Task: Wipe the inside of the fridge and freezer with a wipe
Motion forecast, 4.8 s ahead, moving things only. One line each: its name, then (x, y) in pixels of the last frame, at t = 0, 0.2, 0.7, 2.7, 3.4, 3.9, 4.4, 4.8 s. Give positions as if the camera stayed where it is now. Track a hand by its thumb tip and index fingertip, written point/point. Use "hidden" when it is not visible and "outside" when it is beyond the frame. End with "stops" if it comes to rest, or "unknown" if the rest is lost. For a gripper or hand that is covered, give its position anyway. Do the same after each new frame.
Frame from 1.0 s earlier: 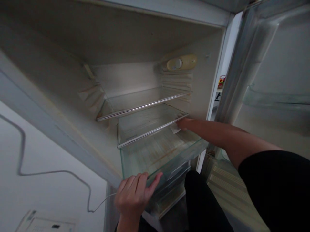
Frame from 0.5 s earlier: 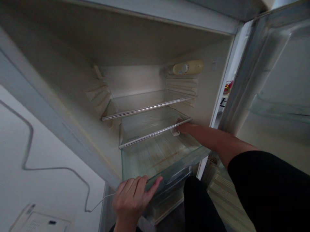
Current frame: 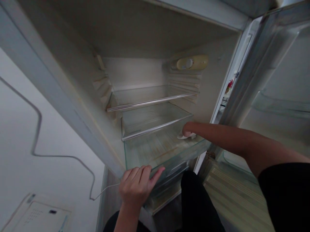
white wipe: (186, 135) (192, 144) (145, 165) hidden (182, 131) (172, 169) (170, 164) (160, 163)
clear green crisper drawer: (160, 145) (160, 145) (165, 140) (162, 143) (161, 126) (163, 124) stops
left hand: (161, 169)/(150, 172) (161, 169)/(150, 173) (157, 171)/(150, 173) (157, 180)/(159, 169) (157, 153)/(150, 142) (160, 154)/(162, 153) (161, 158)/(160, 157) (162, 161)/(165, 158)
right hand: (187, 138)/(186, 137) (193, 147)/(193, 146) (152, 176)/(162, 177) unknown

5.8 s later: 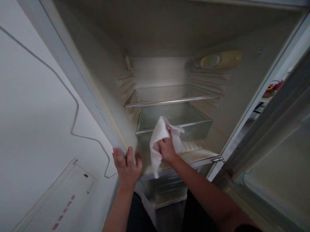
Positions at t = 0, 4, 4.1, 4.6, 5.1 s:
white wipe: (164, 139) (163, 159) (162, 161) (188, 153) (201, 151)
left hand: (139, 155)/(129, 148) (138, 164)/(139, 160) (137, 165)/(139, 160) (135, 166)/(138, 161) (134, 165)/(137, 160)
right hand: (150, 150)/(151, 140) (151, 162)/(150, 152) (149, 167)/(149, 155) (177, 157)/(181, 147) (195, 149)/(195, 143)

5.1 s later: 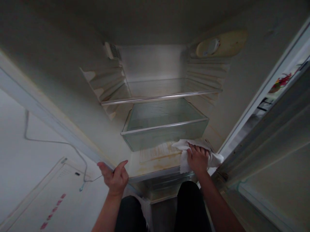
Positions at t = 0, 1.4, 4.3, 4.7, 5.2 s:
white wipe: (195, 152) (194, 216) hidden outside hidden
left hand: (121, 168)/(124, 162) outside/(189, 226) (275, 231)/(269, 214) outside/(269, 215) outside/(269, 217)

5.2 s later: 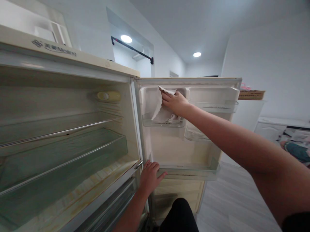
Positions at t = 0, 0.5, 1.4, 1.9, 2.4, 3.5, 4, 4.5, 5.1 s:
white wipe: (164, 110) (155, 107) (156, 111) (164, 113) (149, 118) (146, 119) (170, 122) (167, 136) (153, 131)
fridge door with shelves: (185, 126) (186, 127) (187, 125) (187, 122) (188, 122) (187, 122) (188, 121) stops
right hand: (167, 106)/(161, 103) (158, 110)/(152, 105) (158, 108)/(153, 105) (164, 109)/(162, 109) (149, 118)/(152, 122) (149, 123)/(146, 120) (175, 126)/(169, 118) (171, 141)/(166, 134) (161, 128)/(148, 125)

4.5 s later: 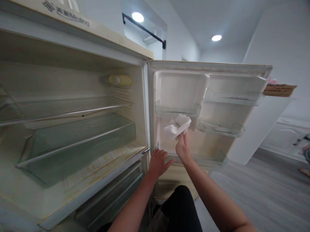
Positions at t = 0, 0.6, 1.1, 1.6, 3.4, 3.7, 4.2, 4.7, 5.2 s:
white wipe: (178, 126) (164, 120) (198, 123) (185, 154) (270, 82) (209, 100) (208, 99) (208, 101) (219, 98)
fridge door with shelves: (201, 113) (201, 113) (202, 113) (203, 113) (198, 116) (194, 114) stops
left hand: (172, 159)/(167, 160) (169, 160)/(168, 158) (173, 161)/(166, 160) (170, 149)/(172, 151) (176, 163)/(171, 161) (177, 162)/(172, 161) stops
right hand: (181, 131)/(176, 124) (172, 117)/(159, 113) (208, 121)/(206, 118) (187, 148)/(183, 146) (223, 89)/(218, 82) (205, 94)/(208, 95) (202, 96)/(209, 91) (202, 95)/(208, 95) (221, 94)/(222, 99)

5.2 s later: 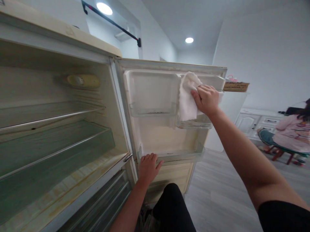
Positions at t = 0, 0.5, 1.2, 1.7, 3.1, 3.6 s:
white wipe: (191, 97) (187, 100) (183, 101) (183, 101) (183, 105) (199, 97)
left hand: (161, 161)/(157, 162) (161, 162)/(156, 162) (183, 144)/(180, 128) (183, 133)/(180, 128) (164, 159)/(159, 153) (165, 160)/(157, 158)
right hand: (192, 93)/(194, 98) (187, 93)/(190, 96) (183, 91)/(188, 97) (184, 91)/(187, 97) (180, 98)/(188, 98) (200, 92)/(203, 98)

